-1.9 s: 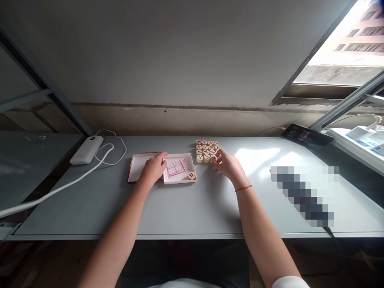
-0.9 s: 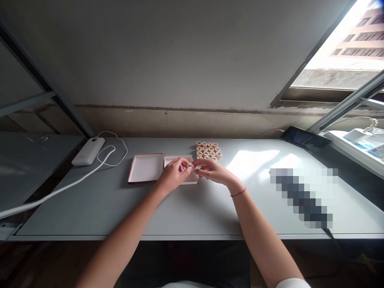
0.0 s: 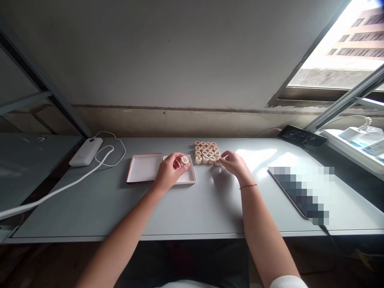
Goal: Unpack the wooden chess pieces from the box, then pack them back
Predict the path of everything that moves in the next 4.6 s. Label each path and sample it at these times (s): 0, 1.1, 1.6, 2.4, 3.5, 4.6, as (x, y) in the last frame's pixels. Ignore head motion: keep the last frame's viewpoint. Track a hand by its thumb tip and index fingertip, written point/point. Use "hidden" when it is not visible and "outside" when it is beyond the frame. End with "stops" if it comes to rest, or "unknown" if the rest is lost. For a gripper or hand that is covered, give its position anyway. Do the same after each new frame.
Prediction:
folded red-lined chessboard sheet: (178, 167) (178, 167) (174, 170) (212, 176) stops
round wooden chess piece: (185, 160) (218, 159) stops
left hand: (188, 164)/(185, 159) (163, 165)/(168, 156) (167, 163)/(170, 158) (166, 166)/(169, 164) (177, 193)/(173, 199) (182, 194)/(169, 198)
right hand: (220, 159)/(220, 159) (220, 164)/(220, 161) (181, 166)/(177, 164) (217, 171)/(218, 166) (185, 192)/(189, 198) (183, 192)/(185, 197)

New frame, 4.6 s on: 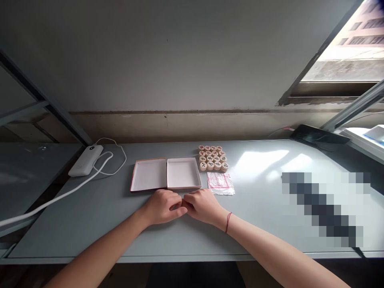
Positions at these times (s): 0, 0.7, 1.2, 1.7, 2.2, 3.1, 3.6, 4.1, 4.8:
white cardboard box base: (183, 174) (183, 174) (183, 174) (183, 174) (184, 175) (185, 187) (189, 188) (191, 196) (194, 197)
folded red-lined chessboard sheet: (220, 183) (220, 183) (220, 183) (220, 183) (218, 181) (180, 188) (187, 194) stops
round wooden chess piece: (201, 147) (201, 147) (201, 147) (201, 147) (201, 147) (201, 147) (199, 147) (197, 146) (188, 176)
left hand: (186, 207)/(173, 211) (184, 203)/(174, 208) (182, 202)/(172, 207) (185, 203)/(176, 210) (172, 189)/(177, 190) (174, 182)/(176, 174) (182, 204)/(185, 205) (184, 201)/(184, 195) (183, 187)/(183, 176)
right hand: (187, 203)/(190, 208) (186, 201)/(189, 206) (185, 202)/(187, 205) (186, 204)/(190, 208) (226, 187)/(220, 186) (186, 192)/(186, 196) (198, 147)/(200, 146) (193, 149)/(191, 148) (190, 180)/(186, 176)

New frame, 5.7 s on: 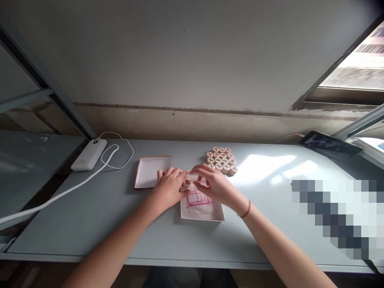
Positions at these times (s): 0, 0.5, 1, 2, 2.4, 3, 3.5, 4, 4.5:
round wooden chess piece: (215, 150) (216, 146) (216, 143) (195, 184) (194, 181) hidden hidden hidden hidden
round wooden chess piece: (222, 150) (222, 150) (222, 150) (222, 150) (222, 150) (222, 148) (211, 153) (216, 167) (206, 180)
left hand: (187, 188)/(190, 174) (185, 184)/(190, 180) (213, 229)/(206, 213) (187, 184)/(191, 182) (185, 185)/(192, 180) (194, 183)/(193, 181) (202, 174)/(202, 159) (204, 185)/(206, 184) (200, 187)/(202, 176)
right hand: (196, 181)/(189, 176) (214, 149)/(214, 151) (211, 145)/(210, 142) (198, 186)/(192, 182) (198, 184)/(197, 184) (219, 149)/(220, 147) (208, 154)/(207, 151) (214, 165)/(213, 164) (208, 184)/(206, 181)

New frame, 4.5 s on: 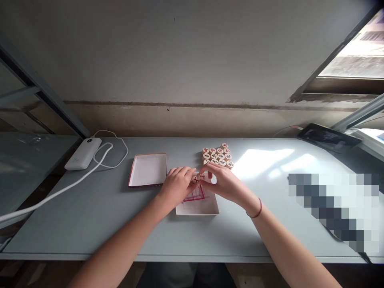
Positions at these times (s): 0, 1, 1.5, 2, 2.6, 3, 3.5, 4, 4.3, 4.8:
round wooden chess piece: (225, 146) (225, 146) (224, 143) (212, 160) (219, 165) (218, 172) (206, 180) (204, 176) stops
left hand: (195, 184)/(197, 173) (198, 183)/(199, 176) (197, 184)/(198, 175) (205, 180)/(205, 163) (201, 179)/(204, 174) (205, 183)/(204, 184) (183, 184)/(185, 175) (181, 180)/(183, 178) (185, 178)/(184, 169) (179, 169)/(179, 156)
right hand: (202, 180)/(201, 177) (223, 141)/(223, 139) (219, 145)/(220, 143) (209, 158)/(209, 155) (216, 163)/(214, 166) (214, 172)/(209, 166) (208, 183)/(206, 184) (205, 176)/(204, 170) (202, 151)/(204, 148) (195, 150)/(195, 149)

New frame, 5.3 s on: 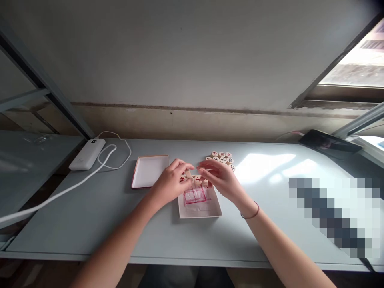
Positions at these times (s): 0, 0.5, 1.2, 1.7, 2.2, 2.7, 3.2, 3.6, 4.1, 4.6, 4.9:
round wooden chess piece: (200, 169) (205, 172) (185, 191) (184, 187) (183, 189) (183, 189) (183, 189) (183, 189) (183, 189) hidden hidden
round wooden chess piece: (215, 154) (215, 154) (215, 154) (215, 154) (214, 153) (198, 168) (206, 171) (202, 179) (192, 190) stops
left hand: (189, 178)/(194, 171) (183, 194)/(184, 198) (178, 179)/(178, 185) (177, 178)/(178, 185) (180, 178)/(181, 184) (189, 177)/(193, 164) (195, 190)/(195, 191) (192, 192)/(190, 193) (191, 195)/(194, 175) (193, 192)/(196, 175) (194, 192)/(196, 175)
right hand: (199, 170)/(198, 167) (202, 174)/(200, 170) (188, 196)/(184, 194) (187, 192)/(188, 191) (212, 156)/(212, 151) (194, 168)/(195, 156) (204, 170)/(204, 169) (200, 183)/(197, 178) (194, 192)/(192, 194) (215, 161)/(213, 159) (219, 155)/(219, 154)

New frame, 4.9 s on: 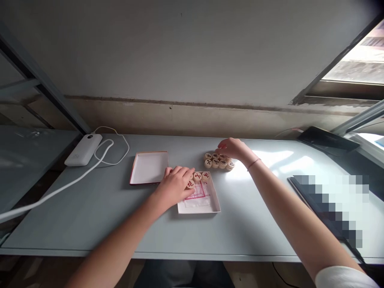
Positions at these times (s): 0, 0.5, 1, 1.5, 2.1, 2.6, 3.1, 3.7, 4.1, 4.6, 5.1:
round wooden chess piece: (220, 150) (212, 157) (207, 172) (214, 169) (202, 184) (201, 183) (201, 183) hidden hidden hidden hidden
round wooden chess piece: (228, 151) (228, 151) (228, 151) (228, 151) (228, 151) (228, 151) (228, 145) (222, 165) (222, 172) (217, 174) (209, 185)
left hand: (193, 188)/(196, 171) (199, 180)/(199, 165) (198, 180)/(201, 173) (203, 187)/(200, 189) (200, 192)/(201, 172) (199, 190)/(202, 174) (200, 184)/(201, 173) (205, 183)/(206, 181) (211, 188)/(210, 188) (210, 190)/(207, 187) (208, 188)/(204, 183)
right hand: (218, 151)/(218, 151) (207, 156)/(206, 154) (202, 173)/(200, 168) (212, 168)/(210, 166) (204, 188)/(205, 189) (230, 146)/(235, 147) (225, 145)/(227, 146) (220, 166)/(221, 165) (218, 171)/(218, 169) (215, 174)/(213, 172) (214, 185)/(211, 181)

